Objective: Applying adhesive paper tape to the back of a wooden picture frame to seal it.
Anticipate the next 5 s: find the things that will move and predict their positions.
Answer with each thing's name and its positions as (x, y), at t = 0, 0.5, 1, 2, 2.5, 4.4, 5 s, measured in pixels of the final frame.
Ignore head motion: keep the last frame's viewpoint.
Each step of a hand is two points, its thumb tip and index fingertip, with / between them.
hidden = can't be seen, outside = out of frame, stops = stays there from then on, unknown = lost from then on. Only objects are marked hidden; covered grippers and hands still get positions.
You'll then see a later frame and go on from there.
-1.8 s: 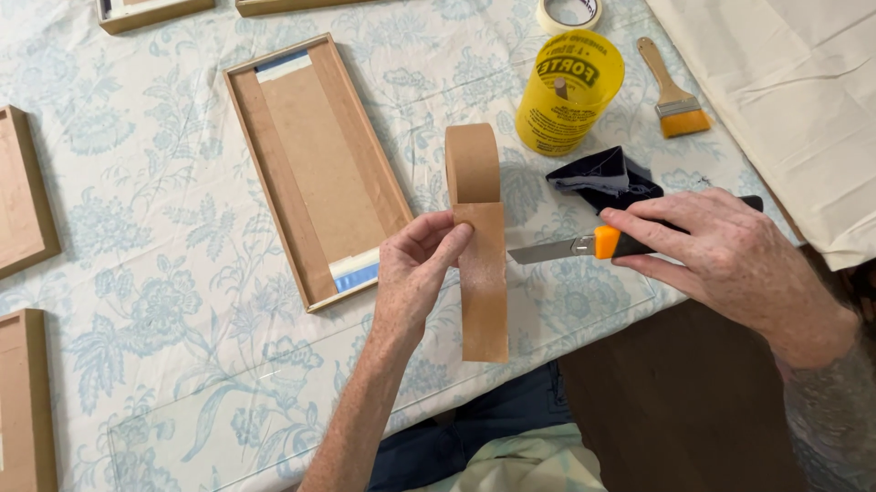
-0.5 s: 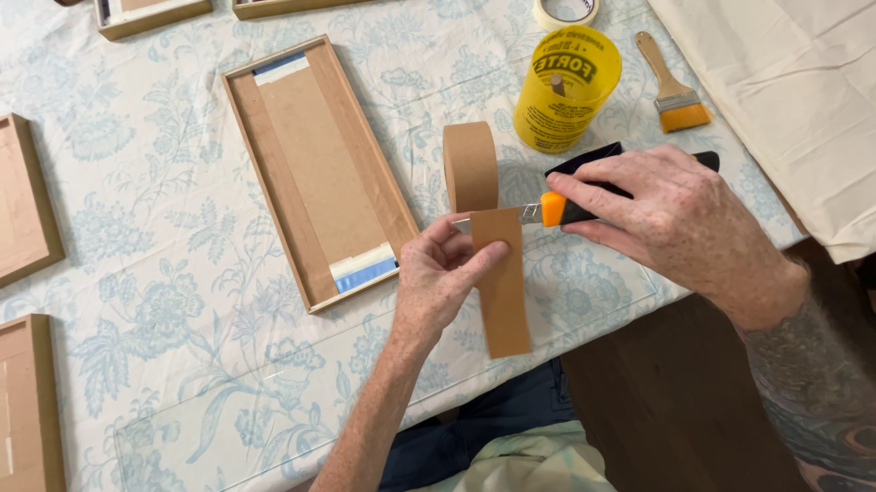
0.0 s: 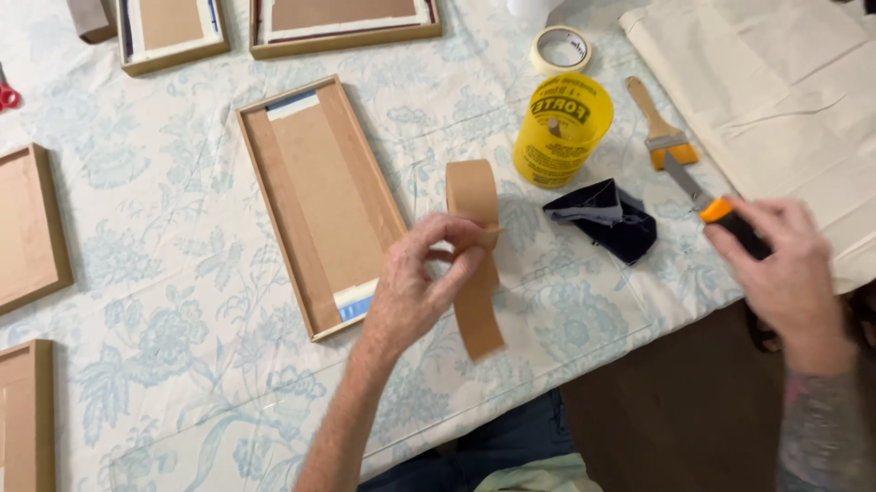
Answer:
brown paper tape roll: (471, 191) (471, 191) (455, 209) (441, 179) stops
brown paper tape strip: (474, 294) (465, 168) (355, 298) (409, 366) (409, 366) (392, 378) (389, 394)
orange and black utility knife: (725, 221) (697, 251) (690, 245) stops
black foam brush with wooden handle: (554, 128) (554, 128) (554, 128) (554, 128) (570, 98) (595, 248) (423, 375)
left hand: (476, 247)/(484, 231) (447, 150)/(431, 125) (316, 274)/(311, 243) (389, 335)/(324, 276) (578, 163)/(540, 79) (339, 412)/(322, 395) (350, 406)/(332, 387)
right hand: (707, 237)/(725, 197) (642, 229)/(638, 195) (486, 205)/(461, 146) (565, 85)/(556, 63) (558, 113)/(558, 106) (639, 249)/(628, 250) (438, 361)/(422, 372)

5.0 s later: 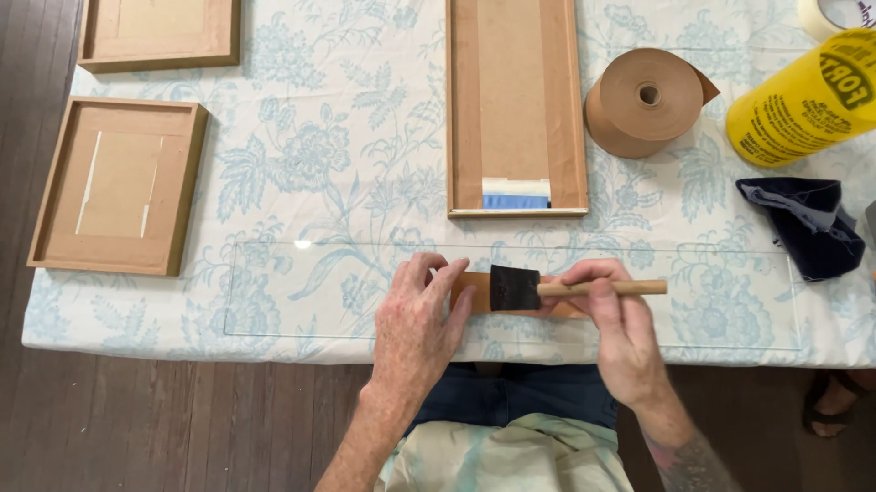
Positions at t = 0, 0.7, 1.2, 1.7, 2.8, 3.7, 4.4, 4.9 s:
brown paper tape strip: (504, 294) (493, 294) (521, 290) (516, 289) (538, 296) (534, 292) (476, 302) (477, 300)
black foam brush with wooden handle: (568, 288) (538, 293) (689, 290) (599, 303) (642, 252) (678, 308) (477, 286) (474, 272)
left hand: (465, 288)/(462, 262) (456, 298)/(463, 291) (460, 294)/(460, 294) (458, 295)/(458, 293) (585, 364)/(574, 327) (463, 322)/(456, 308) (601, 367)/(561, 321) (602, 363)/(556, 301)
right hand: (597, 280)/(563, 285) (540, 285)/(525, 282) (694, 282)/(675, 284) (599, 303)/(587, 301) (627, 262)/(614, 255) (673, 309)/(657, 304) (469, 304)/(501, 289) (456, 285)/(484, 267)

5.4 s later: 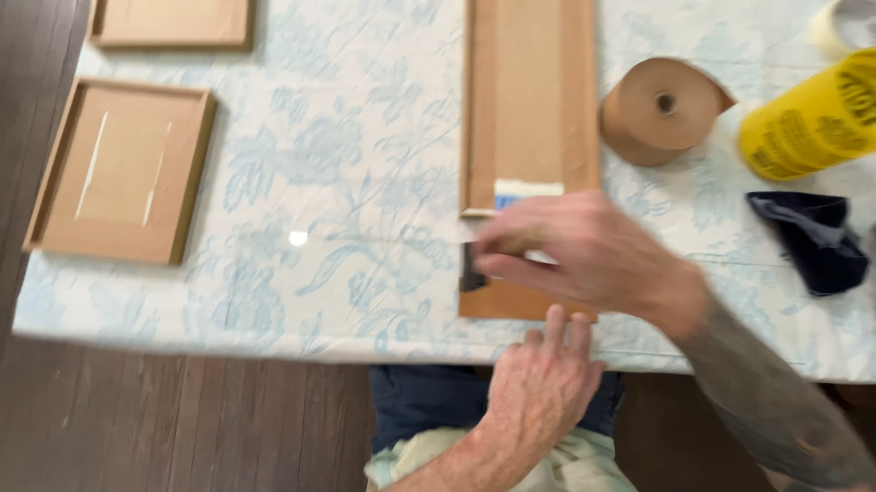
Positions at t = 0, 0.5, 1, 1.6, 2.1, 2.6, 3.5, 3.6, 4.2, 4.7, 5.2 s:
brown paper tape strip: (526, 301) (601, 301) (646, 258) (608, 196) (557, 190) (546, 195) stops
black foam brush with wooden handle: (500, 251) outside outside stops
left hand: (594, 358)/(578, 322) (545, 318)/(587, 308) (609, 281)/(603, 212) (542, 240)/(532, 172) (498, 194)/(490, 150) (488, 192)/(487, 149) (488, 192)/(490, 152) (488, 195)/(489, 155) (489, 196)/(490, 156) (482, 201)/(492, 157) (469, 215)/(468, 195)
right hand: (488, 265)/(479, 256) outside (753, 258)/(751, 181) (652, 195)/(652, 174) (608, 204)/(616, 194) (592, 209)/(595, 198) (594, 212)/(597, 194) (594, 210)/(597, 194) (597, 220)/(600, 193) (598, 216)/(596, 188) (609, 221)/(626, 170)

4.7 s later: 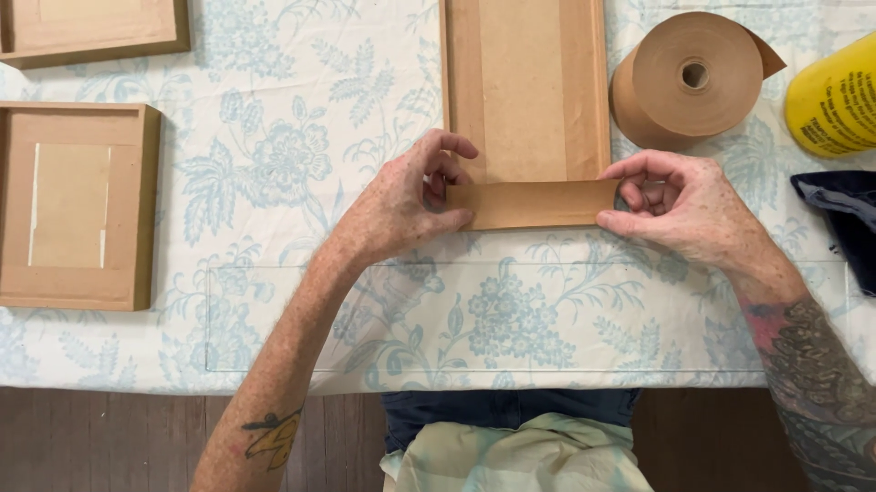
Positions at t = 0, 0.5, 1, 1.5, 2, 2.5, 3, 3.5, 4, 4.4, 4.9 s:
brown paper tape roll: (687, 81) (687, 81) (687, 81) (687, 81) (687, 81) (687, 81) (687, 81) (687, 81) (693, 78) (699, 22) (698, 19)
long narrow wooden picture frame: (526, 85) (526, 85) (526, 85) (526, 85) (526, 85) (526, 85) (526, 85) (526, 85) (526, 85) (526, 85) (520, 46)
left hand: (463, 216)/(472, 164) (451, 231)/(447, 210) (444, 219)/(447, 235) (433, 221)/(440, 237) (487, 227)/(497, 222) (507, 232)/(500, 244) (456, 236)/(455, 229) (430, 210)/(444, 162) (431, 152)/(425, 118) (432, 157)/(428, 127) (469, 123)/(437, 70)
right hand: (602, 219)/(599, 184) (616, 225)/(635, 165) (616, 228)/(631, 217) (615, 226)/(620, 224) (559, 246)/(559, 224) (554, 226)/(545, 232) (651, 242)/(662, 222) (658, 212)/(638, 176) (679, 157)/(754, 34) (677, 85)/outside (602, 102)/(613, 52)

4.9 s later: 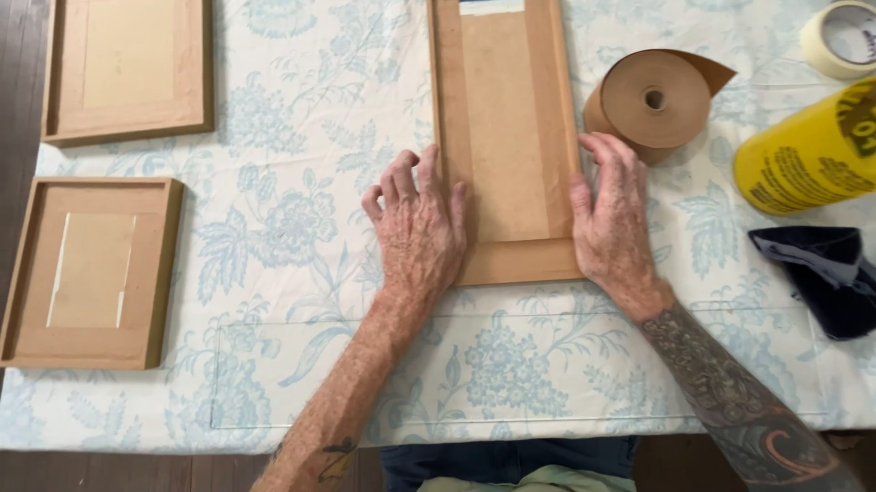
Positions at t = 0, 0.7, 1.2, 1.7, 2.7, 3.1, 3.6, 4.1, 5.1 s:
brown paper tape strip: (517, 261) (517, 261) (517, 261) (521, 261) (539, 266) stops
long narrow wooden picture frame: (504, 130) (504, 131) (506, 130) (515, 137) (507, 133) (518, 136) (518, 129) (518, 135) (525, 135)
left hand: (462, 190)/(433, 147) (456, 176)/(429, 135) (432, 260)/(431, 217) (453, 328)/(446, 277) (453, 181)/(425, 144) (407, 170)/(375, 135) (463, 174)/(432, 133) (452, 174)/(419, 127) (472, 250)/(457, 271)
right hand: (576, 173)/(582, 133) (575, 157)/(576, 148) (538, 268)/(526, 247) (497, 348)/(488, 282) (583, 173)/(578, 151) (619, 157)/(611, 148) (606, 150)/(603, 140) (608, 153)/(604, 142) (609, 160)/(613, 138)

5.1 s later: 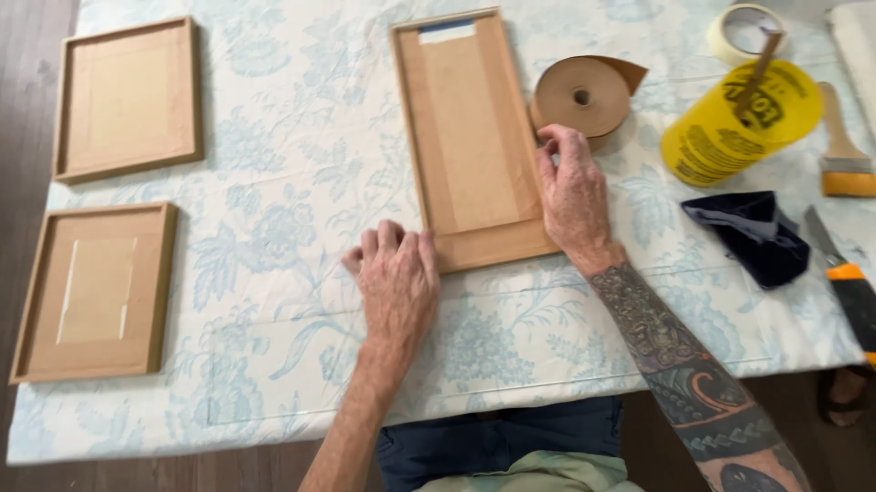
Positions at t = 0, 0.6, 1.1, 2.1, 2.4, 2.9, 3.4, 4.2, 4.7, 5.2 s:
orange and black utility knife: (851, 291) (873, 298) (783, 350) (453, 326) (449, 326) (444, 319) (447, 322) (451, 341) (459, 360) (556, 347)
long narrow wooden picture frame: (472, 137) (472, 147) (472, 147) (472, 160) (472, 164) (470, 164) (467, 165) (464, 167) (460, 165) (455, 155)
left hand: (431, 236)/(423, 259) (382, 298)/(390, 290) (437, 294)/(431, 283) (421, 256)/(421, 246) (422, 255)/(424, 241) (424, 257)/(420, 257) (426, 259)/(415, 261) (427, 260)/(415, 262) (425, 263)/(414, 265) (421, 282)/(405, 250)
right hand: (541, 148)/(542, 130) (841, 319)/(875, 280) (815, 291)/(785, 295) (464, 326)/(459, 290) (459, 327)/(450, 293) (456, 324)/(442, 287) (459, 328)/(445, 292) (456, 346)/(451, 311) (465, 366)/(456, 329) (551, 357)/(559, 318)

